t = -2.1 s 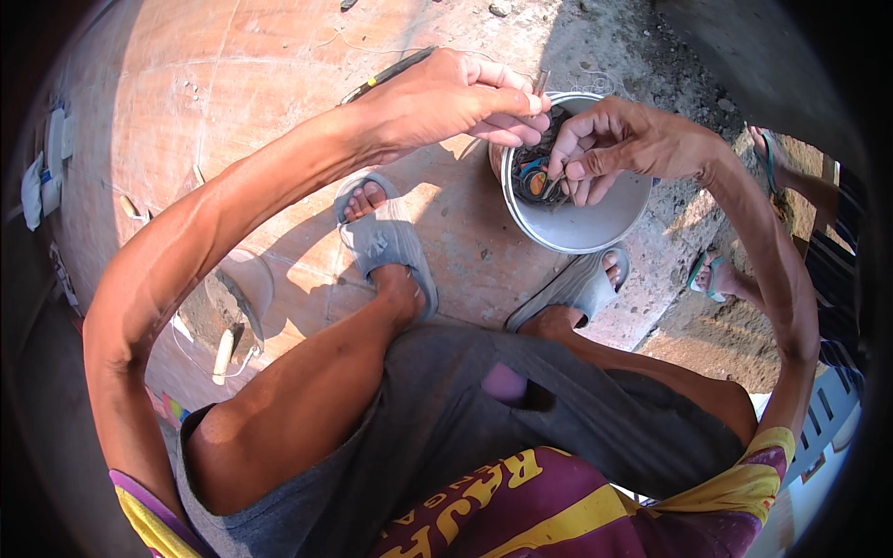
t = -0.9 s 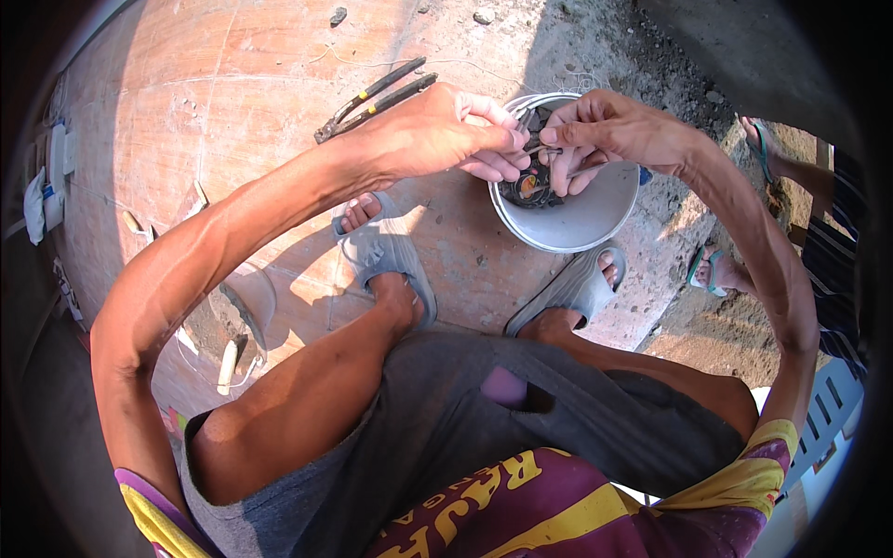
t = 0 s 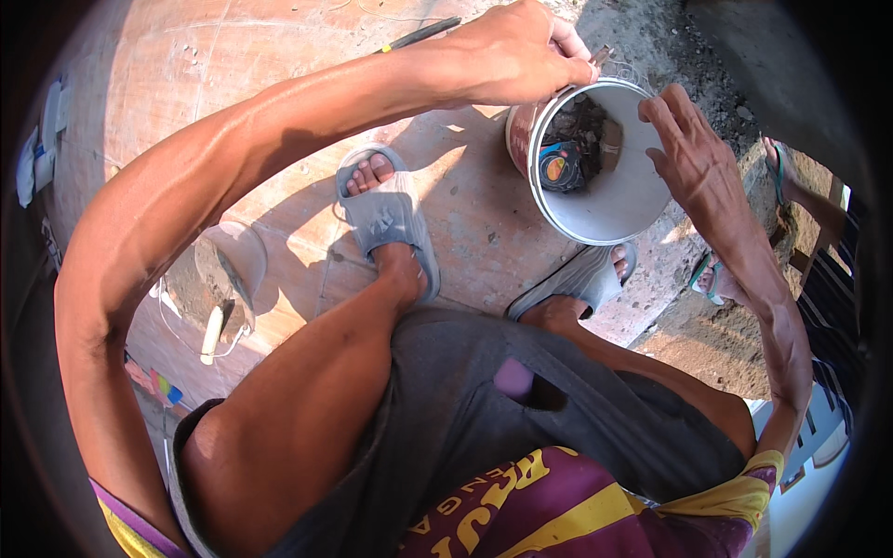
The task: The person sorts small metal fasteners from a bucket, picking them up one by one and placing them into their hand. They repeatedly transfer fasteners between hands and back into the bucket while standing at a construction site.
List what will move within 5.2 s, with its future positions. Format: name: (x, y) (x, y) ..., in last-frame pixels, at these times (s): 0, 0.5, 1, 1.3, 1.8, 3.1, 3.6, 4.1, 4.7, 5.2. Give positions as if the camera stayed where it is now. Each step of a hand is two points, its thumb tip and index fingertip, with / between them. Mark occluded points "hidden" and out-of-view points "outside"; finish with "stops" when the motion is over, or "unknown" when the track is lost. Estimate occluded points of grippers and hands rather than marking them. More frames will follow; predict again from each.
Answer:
small bunch of metal nails: (599, 59) (565, 81) (571, 76) (565, 79) hidden (609, 106) (618, 106) (614, 103) (600, 88) (597, 103)
handful of rusty nails: hidden hidden hidden hidden hidden (618, 161) (606, 150) (601, 151) (609, 156) (605, 166)
left hand: (591, 74)/(571, 80) (559, 100)/(549, 108) (572, 94)/(564, 99) (600, 86)/(592, 97) (600, 64)/(600, 86) (613, 128)/(602, 129) (618, 129)/(595, 113) (609, 119)/(587, 104) (612, 109)/(593, 108) (603, 123)/(589, 120)
right hand: (661, 141)/(653, 117) (613, 161)/(597, 142) (574, 124)/(557, 112) (583, 130)/(567, 115) (583, 173)/(588, 160) (637, 115)/(588, 165) (632, 106)/(574, 149) (629, 126)/(575, 147) (621, 172)/(583, 148) (622, 154)/(600, 163)

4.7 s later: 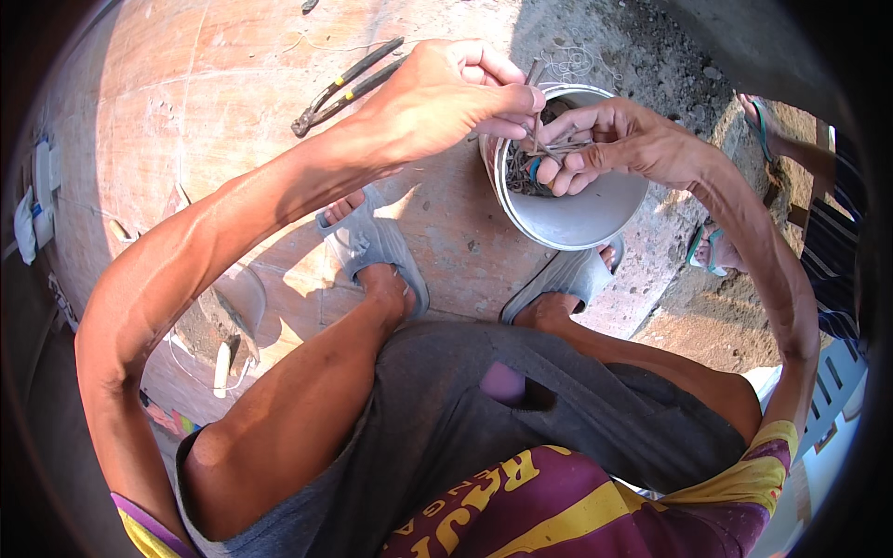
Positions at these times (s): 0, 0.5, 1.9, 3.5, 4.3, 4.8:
handful of rusty nails: (561, 148) (561, 159) (572, 126) hidden hidden hidden
left hand: (547, 100)/(533, 103) (544, 116)/(532, 115) (485, 1)/(466, 13) (548, 181)/(558, 157) unknown
right hand: (574, 162)/(536, 144) (576, 143)/(557, 156) (588, 66)/(527, 113) unknown

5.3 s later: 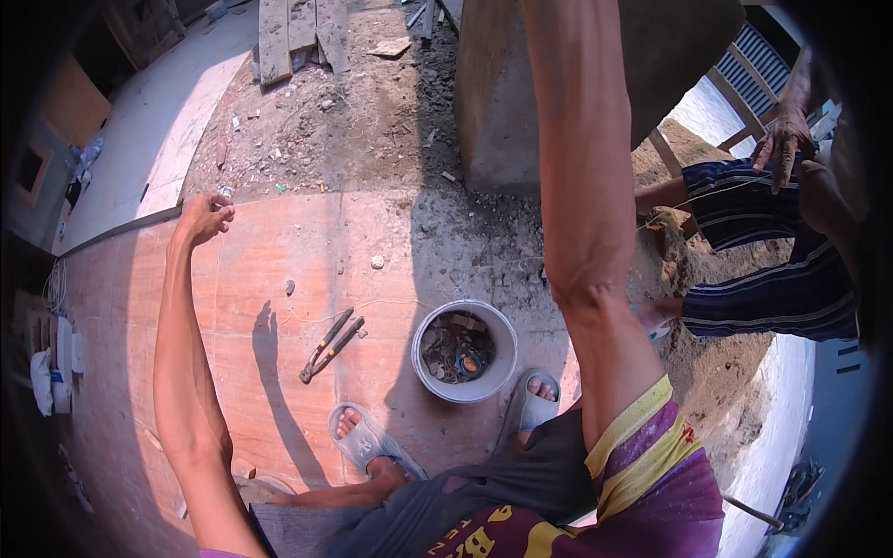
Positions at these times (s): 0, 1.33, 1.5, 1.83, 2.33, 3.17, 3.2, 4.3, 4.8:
left hand: (231, 206)/(229, 207) (258, 225)/(251, 222) (257, 227)/(250, 221) (249, 230)/(243, 225) (257, 229)/(250, 224) (260, 232)/(252, 228) (258, 233)/(250, 229) (262, 230)/(254, 226) (253, 233)/(246, 231)

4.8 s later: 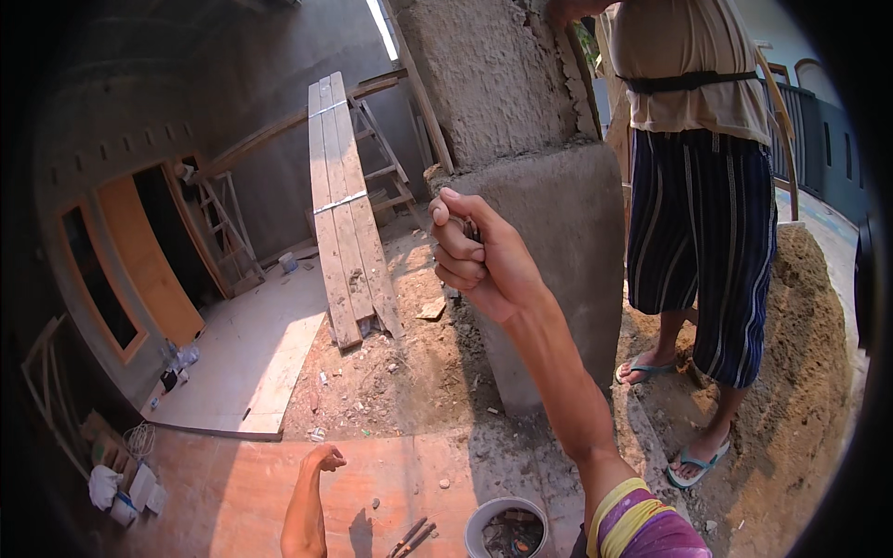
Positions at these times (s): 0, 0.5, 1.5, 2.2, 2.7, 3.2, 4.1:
handful of rusty nails: (470, 230) (459, 236) (411, 277) (440, 273) (424, 298) (411, 310) hidden
left hand: (346, 463)/(340, 462) (350, 460)/(344, 458) (359, 390)/(362, 386) (422, 344)/(415, 321) (414, 333)/(404, 307) (414, 339)/(403, 314) (410, 343)/(407, 320)
right hand: (455, 190)/(442, 218) (441, 198)/(426, 227) (392, 246)/(382, 272) (437, 246)/(422, 256) (435, 257)/(412, 262) (412, 276)/(391, 287) (405, 284)/(384, 300)

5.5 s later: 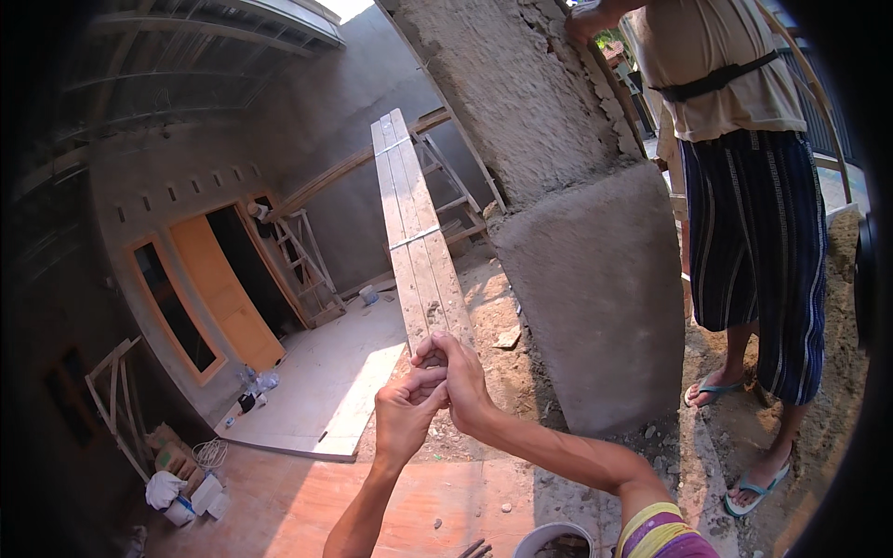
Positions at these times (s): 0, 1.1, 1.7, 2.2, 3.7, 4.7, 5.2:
left hand: (448, 381)/(447, 370) (467, 351)/(470, 338) (467, 345)/(464, 339) (447, 342)/(443, 338) (469, 339)/(464, 332) stops
right hand: (440, 333)/(423, 353) (468, 300)/(444, 312) (465, 299)/(443, 309) (450, 312)/(434, 311) (481, 308)/(465, 310) (479, 306)/(459, 309) (482, 303)/(452, 310)

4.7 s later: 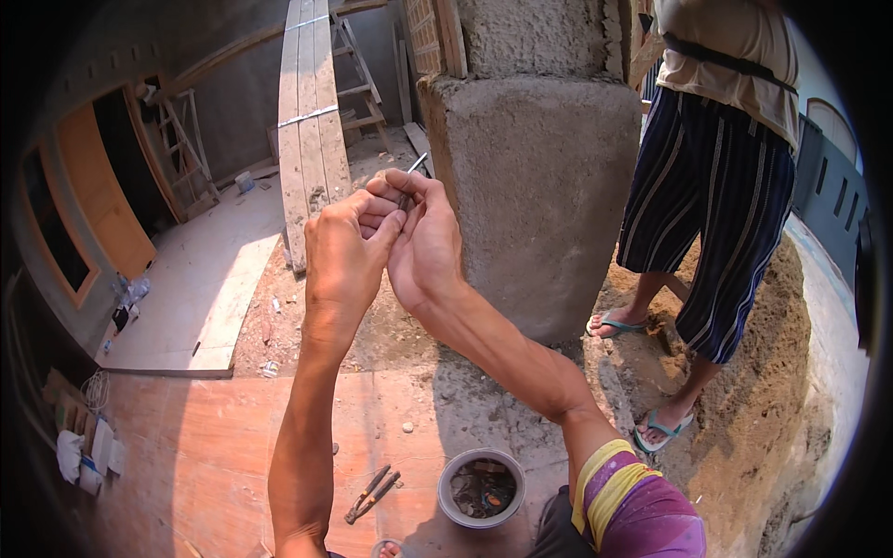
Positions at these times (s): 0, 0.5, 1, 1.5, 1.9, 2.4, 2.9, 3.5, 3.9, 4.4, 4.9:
handful of rusty nails: (406, 202) (407, 197) (405, 198) (407, 197) (399, 189) (387, 203) (390, 198) (394, 199) (399, 195) stops
left hand: (397, 216)/(391, 208) (401, 214)/(394, 207) (398, 216)/(391, 209) (403, 211)/(395, 206) (392, 204)/(385, 192) (383, 213)/(380, 196) (382, 210)/(378, 193) (378, 211)/(369, 201) (387, 210)/(376, 203) (386, 210)/(379, 199) (384, 209)/(382, 195)
right hand: (421, 174)/(389, 176) (426, 170)/(382, 174) (420, 172)/(376, 166) (420, 173)/(376, 164) (412, 167)/(386, 166) (398, 172)/(378, 188) (402, 170)/(369, 186) (403, 170)/(362, 184) (404, 170)/(386, 177) (412, 164)/(368, 175) (416, 161)/(372, 171)

